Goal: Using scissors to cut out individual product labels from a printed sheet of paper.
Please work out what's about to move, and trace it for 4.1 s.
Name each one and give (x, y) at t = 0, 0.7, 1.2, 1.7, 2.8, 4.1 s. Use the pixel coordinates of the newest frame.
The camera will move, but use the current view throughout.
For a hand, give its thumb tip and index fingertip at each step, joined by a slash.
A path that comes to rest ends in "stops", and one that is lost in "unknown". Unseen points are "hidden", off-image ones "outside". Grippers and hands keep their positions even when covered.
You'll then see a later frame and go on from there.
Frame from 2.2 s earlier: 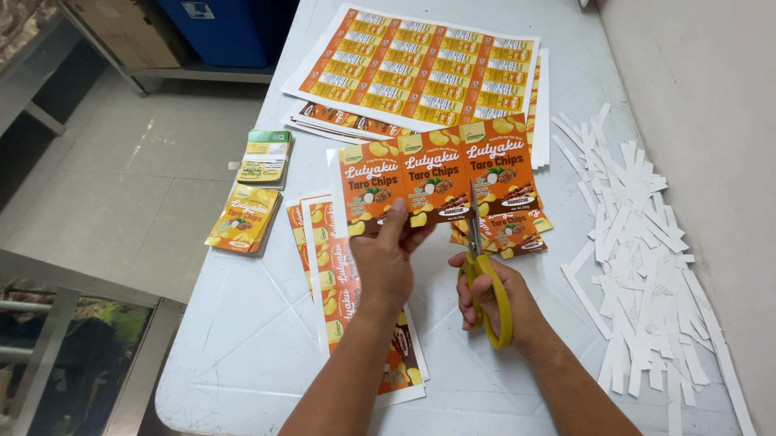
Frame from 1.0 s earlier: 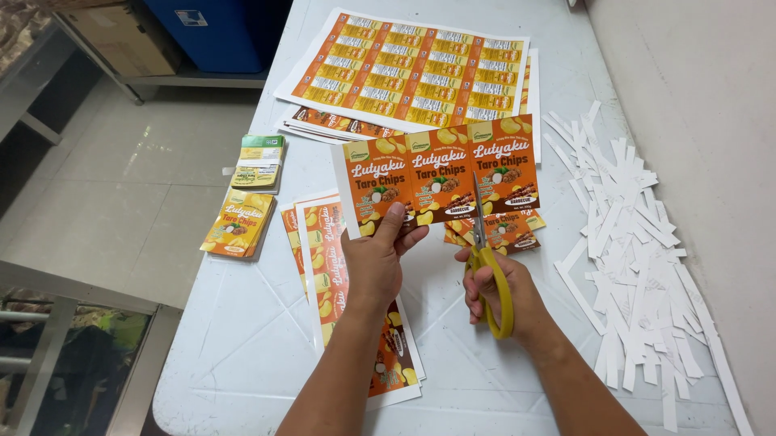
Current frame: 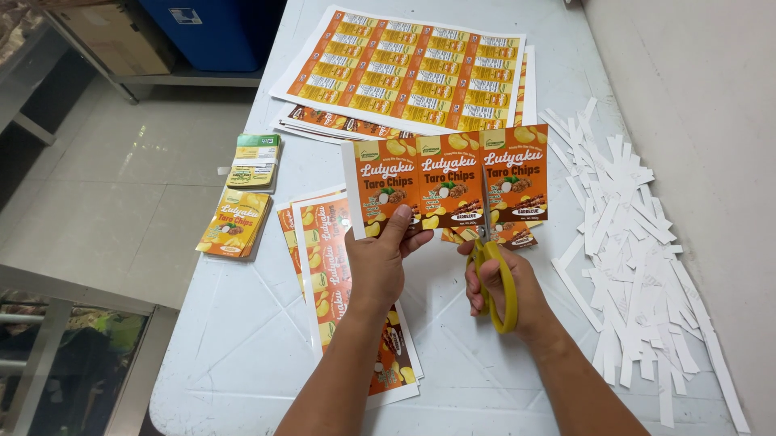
yellow-handled scissors: (490, 254) (491, 252) (510, 250) (510, 248) (511, 242) (444, 283)
short orange taro chips label strip: (446, 179) (447, 179) (470, 194) (469, 194) (445, 201) (386, 155)
single orange taro chips label: hidden hidden (544, 191) (541, 190) (509, 219) (509, 219)
left hand: (404, 210)/(400, 204) (406, 211)/(401, 205) (428, 216)/(421, 209) (425, 215)/(420, 208) (433, 220)/(423, 216) (365, 192)/(369, 192)
right hand: (487, 257)/(460, 258) (479, 254)/(463, 262) (511, 243)/(487, 278) (505, 239)/(488, 274) (510, 232)/(491, 272) (448, 303)/(418, 285)

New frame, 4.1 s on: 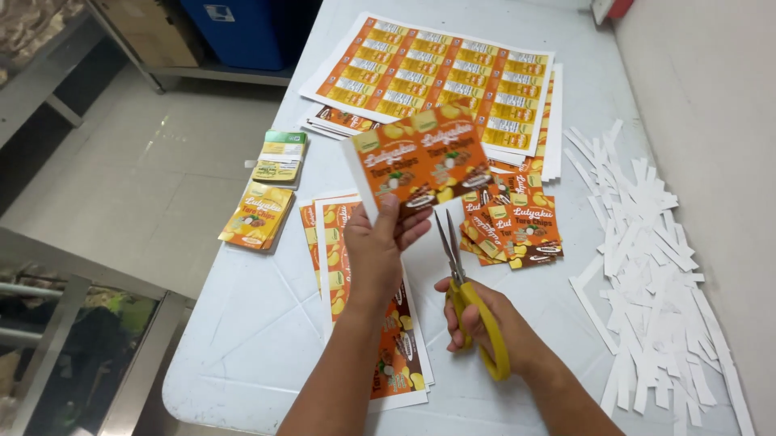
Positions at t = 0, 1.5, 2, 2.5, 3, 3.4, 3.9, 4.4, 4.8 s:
yellow-handled scissors: (464, 291) (485, 279) (486, 278) (486, 277) (490, 276) (494, 274) (492, 274) (493, 272) (506, 268)
short orange taro chips label strip: (417, 160) (467, 182) (466, 182) (466, 181) (467, 185) (476, 190) (473, 190) (474, 189) (494, 207)
left hand: (393, 195)/(396, 195) (430, 217)/(436, 212) (431, 217)/(437, 211) (432, 215)/(437, 210) (419, 210)/(422, 213) (428, 215)/(432, 219) (429, 215)/(433, 219) (430, 215)/(434, 220) (445, 225)/(447, 230)
right hand: (469, 311)/(436, 291) (493, 280)/(462, 299) (490, 285)/(456, 282) (483, 285)/(458, 284) (491, 281)/(461, 277) (492, 279)/(465, 275) (485, 281)/(467, 276) (486, 283)/(469, 282) (500, 266)/(481, 290)

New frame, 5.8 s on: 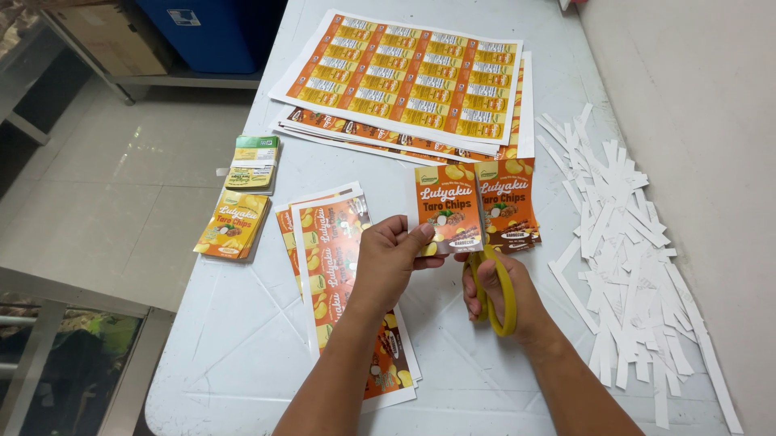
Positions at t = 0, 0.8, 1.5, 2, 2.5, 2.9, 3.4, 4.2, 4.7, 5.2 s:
yellow-handled scissors: (487, 257) (491, 254) (486, 254) (505, 248) (499, 251) (456, 281) stops
short orange taro chips label strip: (445, 210) (448, 216) (438, 220) (449, 254) (436, 202) (389, 184) (400, 191) stops
single orange taro chips label: (506, 200) (505, 206) (512, 215) stops
left hand: (427, 226)/(430, 230) (432, 232)/(433, 236) (425, 232)/(427, 230) (442, 244)/(420, 198) (441, 219)/(445, 217) (392, 208)/(393, 204) (399, 214)/(400, 201) stops
right hand: (481, 247)/(466, 282) (480, 240)/(471, 280) (480, 240)/(467, 274) (470, 279)/(482, 261) (463, 261)/(469, 251) (457, 295)/(432, 281) (463, 289)/(433, 279) stops

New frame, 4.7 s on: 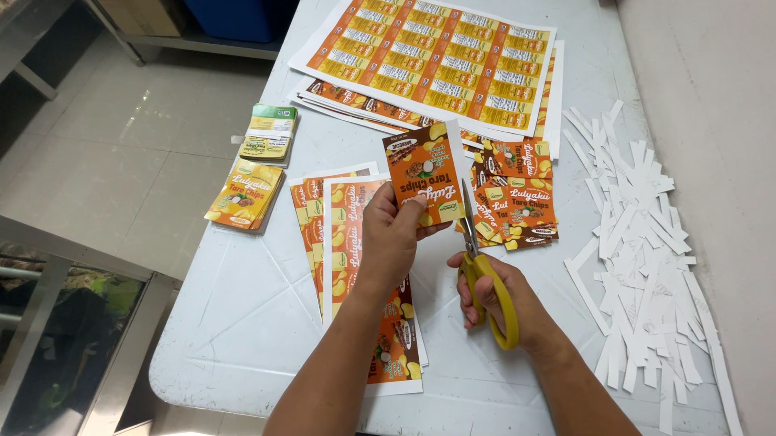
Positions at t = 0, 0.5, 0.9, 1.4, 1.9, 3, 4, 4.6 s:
yellow-handled scissors: (477, 265) (477, 266) (477, 265) (477, 264) (483, 261) (487, 258) (490, 256) (500, 255)
short orange taro chips label strip: (426, 173) (426, 172) (426, 173) (426, 172) (441, 180) (452, 189) (456, 190) (467, 199)
left hand: (423, 197)/(423, 184) (422, 193)/(424, 182) (421, 194)/(423, 184) (422, 192)/(426, 185) (433, 195)/(440, 198) (442, 203)/(448, 206) (450, 204)/(457, 209) (459, 213)/(463, 216)
right hand: (483, 275)/(449, 267) (479, 278)/(450, 269) (475, 281)/(452, 270) (472, 281)/(452, 269) (482, 270)/(455, 266) (483, 264)/(460, 275) (478, 266)/(470, 276) (485, 255)/(473, 271)

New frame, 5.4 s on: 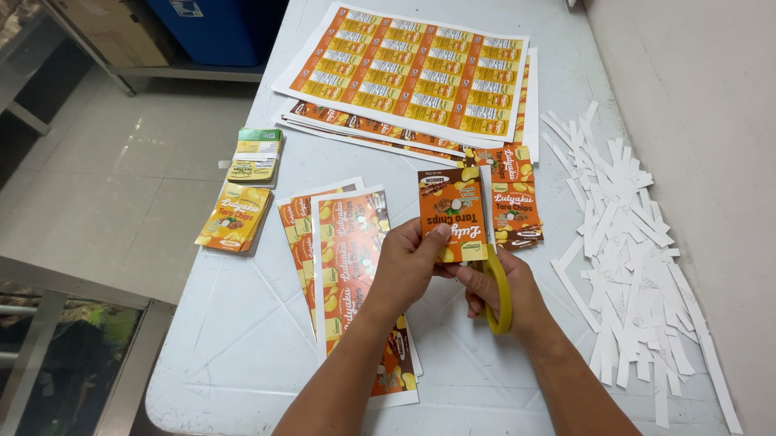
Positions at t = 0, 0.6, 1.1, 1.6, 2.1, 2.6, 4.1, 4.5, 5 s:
yellow-handled scissors: (491, 262) (497, 261) (542, 257) (579, 243) (612, 237) (553, 228) (532, 241) (580, 230) (519, 251)
short orange taro chips label strip: (455, 216) (467, 215) (562, 192) (619, 180) (557, 209) (480, 216) stops
long strip of four orange taro chips labels: (361, 294) (361, 294) (361, 294) (361, 294) (361, 294) (361, 294) (403, 311) (418, 254) (344, 164)
left hand: (446, 226)/(453, 229) (451, 226)/(458, 231) (512, 203)/(510, 210) (560, 190)/(552, 195) (488, 213)/(462, 227) (448, 237)/(436, 209) (379, 267)/(395, 285) (467, 291)/(465, 264) (390, 198)/(374, 186)
right hand: (452, 261)/(462, 266) (459, 260)/(466, 265) (521, 237)/(513, 251) (572, 213)/(553, 235) (675, 225)/(579, 218) (529, 232)/(540, 224) (490, 268)/(503, 230) (533, 231)/(560, 226) (535, 241)/(483, 240)

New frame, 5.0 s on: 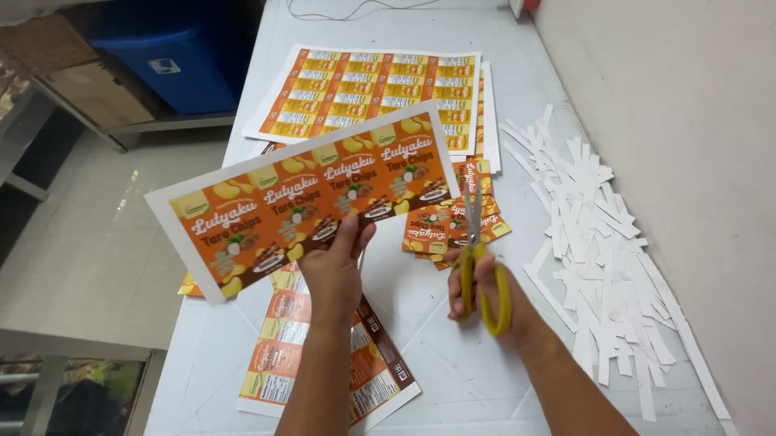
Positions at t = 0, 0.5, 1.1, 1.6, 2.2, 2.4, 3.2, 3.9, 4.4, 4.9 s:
yellow-handled scissors: (478, 260) (447, 277) (465, 264) (466, 263) (467, 261) (467, 261) (468, 260) (468, 259) (477, 256) (478, 256)
long strip of four orange taro chips labels: (310, 195) (276, 202) (306, 209) (306, 211) (306, 212) (306, 212) (306, 210) (308, 209) (329, 211) (329, 212)
left hand: (352, 224)/(337, 214) (325, 225)/(319, 220) (351, 234)/(348, 227) (350, 232)/(350, 225) (353, 236)/(353, 229) (353, 236)/(353, 229) (353, 238)/(355, 232) (355, 237)/(356, 232) (366, 245)/(368, 243) (368, 248)/(368, 244)
right hand: (487, 249)/(446, 253) (448, 287)/(421, 271) (465, 274)/(436, 260) (467, 274)/(437, 258) (467, 271)/(439, 257) (467, 272)/(440, 258) (462, 269)/(443, 263) (458, 272)/(445, 265) (475, 258)/(451, 272) (473, 255)/(459, 276)

